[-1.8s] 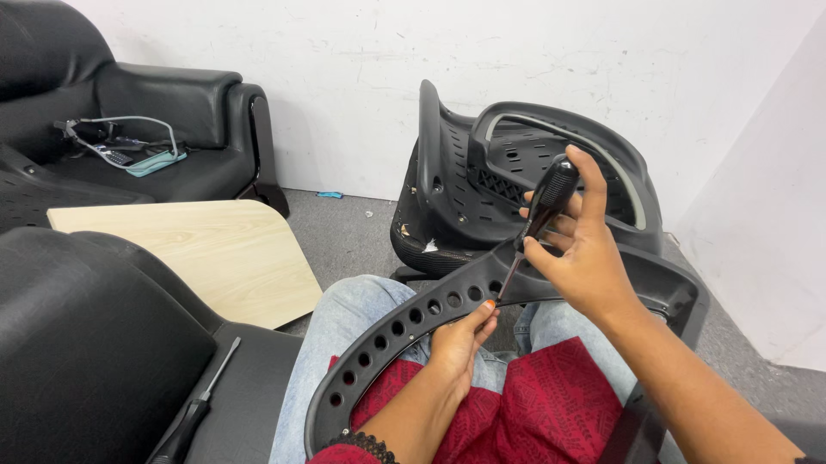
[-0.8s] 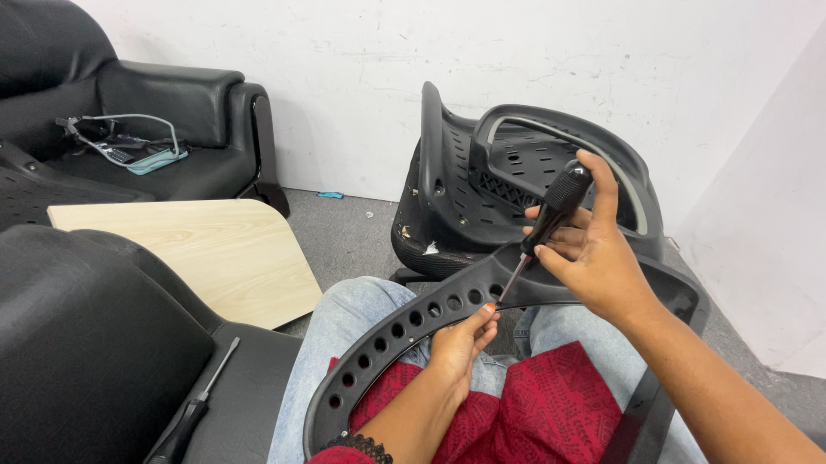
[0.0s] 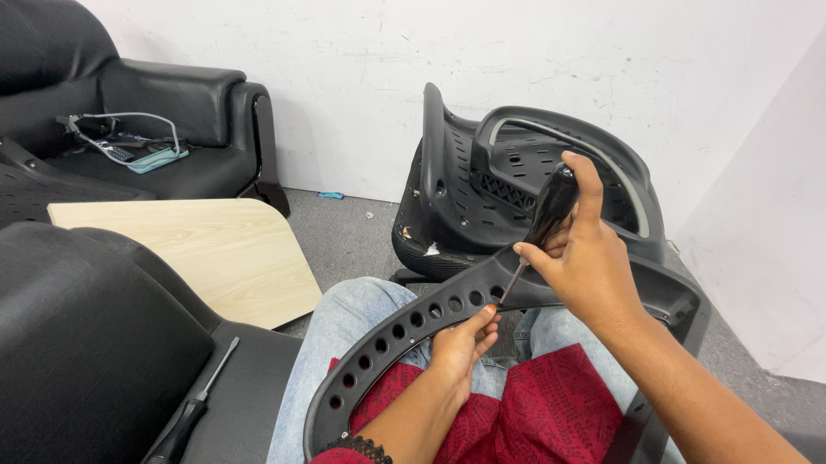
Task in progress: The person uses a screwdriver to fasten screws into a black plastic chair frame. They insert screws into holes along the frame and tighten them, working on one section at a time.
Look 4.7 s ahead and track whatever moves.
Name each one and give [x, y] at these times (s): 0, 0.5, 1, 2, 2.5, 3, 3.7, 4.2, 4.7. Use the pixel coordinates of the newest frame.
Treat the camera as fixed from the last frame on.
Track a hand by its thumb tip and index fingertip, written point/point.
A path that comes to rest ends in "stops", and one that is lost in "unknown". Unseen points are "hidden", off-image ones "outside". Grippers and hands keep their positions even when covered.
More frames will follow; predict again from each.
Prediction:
right hand: [521, 250]/[575, 157] [530, 249]/[579, 156] [531, 247]/[577, 154] [521, 249]/[569, 155] [512, 247]/[554, 154] [521, 245]/[570, 162] [521, 238]/[564, 149] [522, 238]/[585, 156] [543, 245]/[590, 153]

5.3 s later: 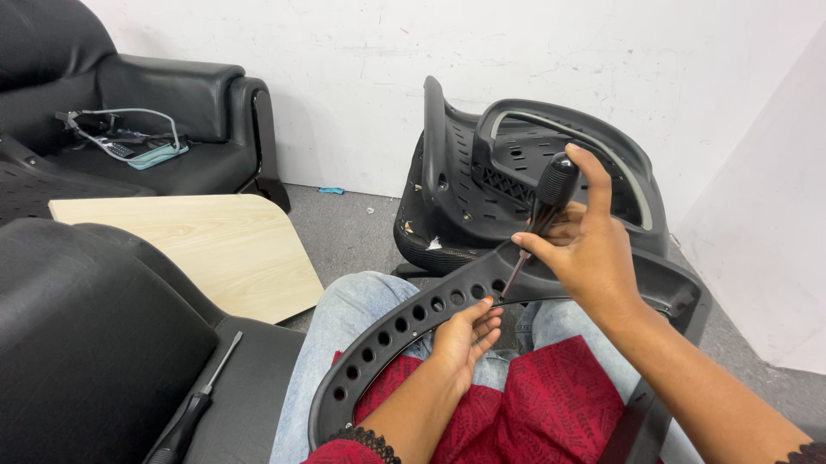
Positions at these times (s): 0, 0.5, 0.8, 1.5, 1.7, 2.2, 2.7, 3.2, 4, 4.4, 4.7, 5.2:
black-handled screwdriver: [538, 223] [542, 224] [549, 229] [540, 225] [543, 225] [536, 226] [542, 229] [538, 227] [584, 238] [555, 226] [541, 228] [541, 233]
right hand: [516, 239]/[575, 148] [542, 244]/[583, 152] [547, 247]/[593, 158] [524, 236]/[584, 151] [537, 246]/[587, 149] [516, 246]/[569, 154] [521, 242]/[584, 157] [533, 247]/[578, 153] [559, 245]/[649, 175] [540, 236]/[601, 154] [546, 236]/[572, 155] [536, 242]/[568, 164]

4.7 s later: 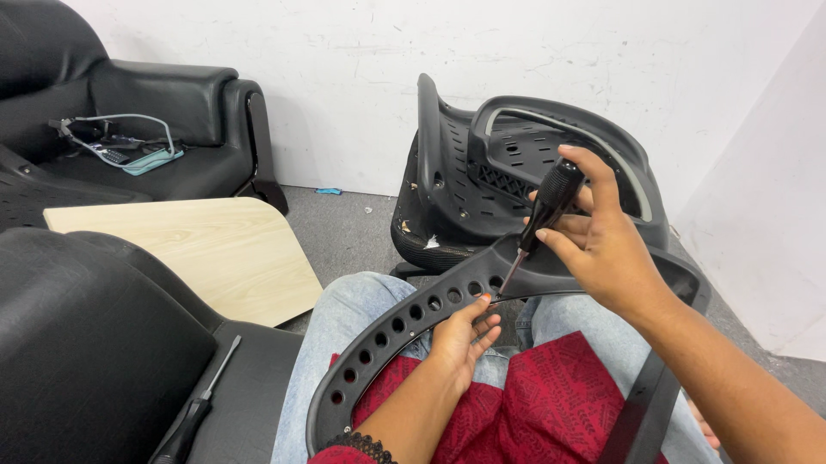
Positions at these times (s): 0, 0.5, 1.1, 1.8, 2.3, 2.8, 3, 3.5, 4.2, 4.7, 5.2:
black-handled screwdriver: [537, 224] [538, 229] [570, 235] [614, 252] [628, 298] [628, 304] [616, 295] [625, 166] [539, 219] [501, 238] [501, 248]
black plastic chair frame with round holes: [481, 269] [482, 268] [481, 269] [483, 265] [487, 266] [479, 260] [469, 249] [472, 180] [463, 312] [439, 339] [440, 355]
small silver screw: [498, 295] [498, 296] [499, 296] [490, 374] [484, 423] stops
left hand: [487, 298]/[489, 300] [486, 298]/[488, 299] [486, 297]/[487, 299] [514, 293]/[518, 304] [480, 284]/[451, 281] [462, 267]/[438, 276] [446, 259]/[429, 275] [445, 199]/[443, 208] [475, 343]/[466, 340] [434, 261]/[446, 279] [436, 293]/[444, 303]
right hand: [543, 232]/[567, 150] [532, 239]/[563, 159] [546, 232]/[620, 174] [628, 235]/[698, 228] [632, 280]/[713, 268] [635, 286]/[717, 272] [619, 274]/[696, 249] [620, 152]/[702, 97] [525, 216]/[535, 146] [489, 234]/[497, 171] [488, 243]/[498, 178]

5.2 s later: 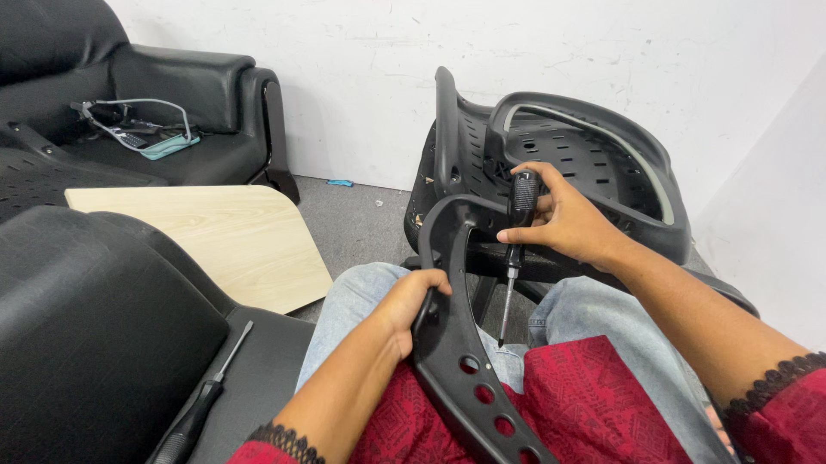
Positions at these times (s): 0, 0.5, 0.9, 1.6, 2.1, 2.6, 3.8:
black-handled screwdriver: [516, 245] [474, 269] [475, 272] [546, 261] [669, 284] [803, 310] outside
black plastic chair frame with round holes: [449, 351] [444, 406] [457, 421] [524, 255] stops
left hand: [448, 287]/[456, 298] [415, 344]/[415, 341] [419, 352]/[380, 330] [503, 287]/[491, 255] [669, 308]/[634, 295] [800, 330]/[757, 306] outside/[824, 370]
right hand: [504, 239]/[515, 174] [457, 266]/[472, 190] [460, 266]/[477, 191] [562, 232]/[589, 189] [739, 271]/[739, 264] outside outside

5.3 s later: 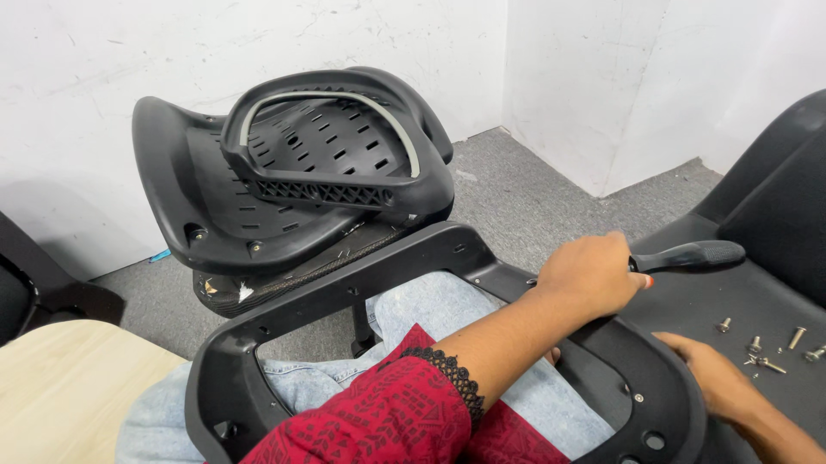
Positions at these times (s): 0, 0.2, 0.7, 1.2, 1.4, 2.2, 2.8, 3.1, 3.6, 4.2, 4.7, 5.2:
black-handled screwdriver: [653, 262] [653, 259] [649, 262] [657, 261] [634, 261] [308, 334] [168, 374] [130, 397] [96, 422] [52, 456] outside outside
black plastic chair frame with round holes: [336, 290] [336, 290] [336, 290] [336, 290] [336, 290] [336, 290] outside outside outside outside outside outside
small silver screw: hidden hidden hidden hidden hidden hidden [215, 401] [214, 386] [203, 369] [110, 422] outside outside
left hand: [651, 283]/[614, 266] [650, 279]/[614, 262] [646, 281]/[612, 267] [652, 286]/[622, 258] [627, 290]/[596, 260] [316, 366]/[301, 337] [177, 403]/[168, 381] [161, 440]/[119, 410] outside/[89, 442] outside outside outside
right hand: [647, 373]/[646, 345] [663, 370]/[656, 360] [663, 361]/[672, 348] [671, 277]/[675, 269] [659, 252]/[662, 244] [317, 346]/[331, 331] [240, 398]/[244, 385] [239, 377]/[248, 365] [220, 366]/[235, 347] [136, 407]/[137, 390] outside outside

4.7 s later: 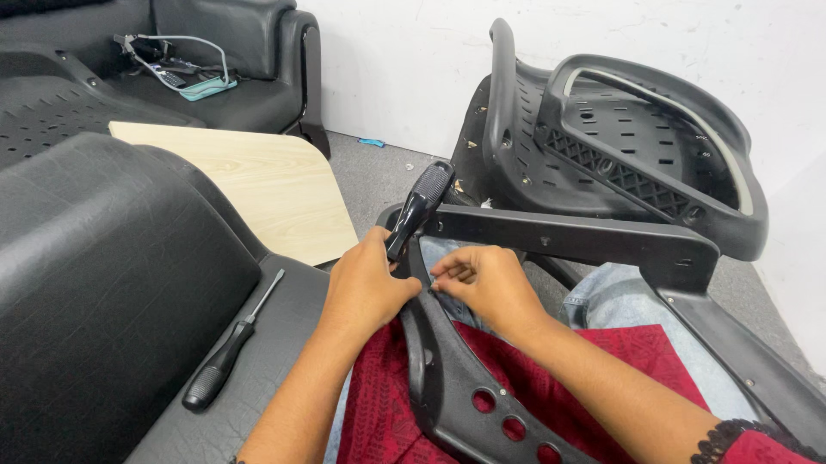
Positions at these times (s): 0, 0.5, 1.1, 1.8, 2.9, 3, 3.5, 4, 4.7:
black-handled screwdriver: [401, 235] [401, 237] [402, 237] [402, 235] [465, 217] [486, 206] [492, 255] [475, 274] [470, 277]
left hand: [415, 286]/[385, 242] [416, 280]/[388, 243] [416, 282]/[392, 251] [416, 279]/[393, 250] [459, 245]/[443, 222] [431, 235]/[408, 214] [411, 274]/[410, 278] [410, 267]/[400, 260] [399, 260]/[404, 267]
right hand: [440, 282]/[436, 272] [434, 288]/[433, 280] [435, 289]/[435, 281] [439, 295]/[432, 287] [466, 207]/[457, 202] [490, 190]/[483, 194] [475, 239]/[476, 237] [434, 283]/[447, 283] [437, 281]/[436, 285]

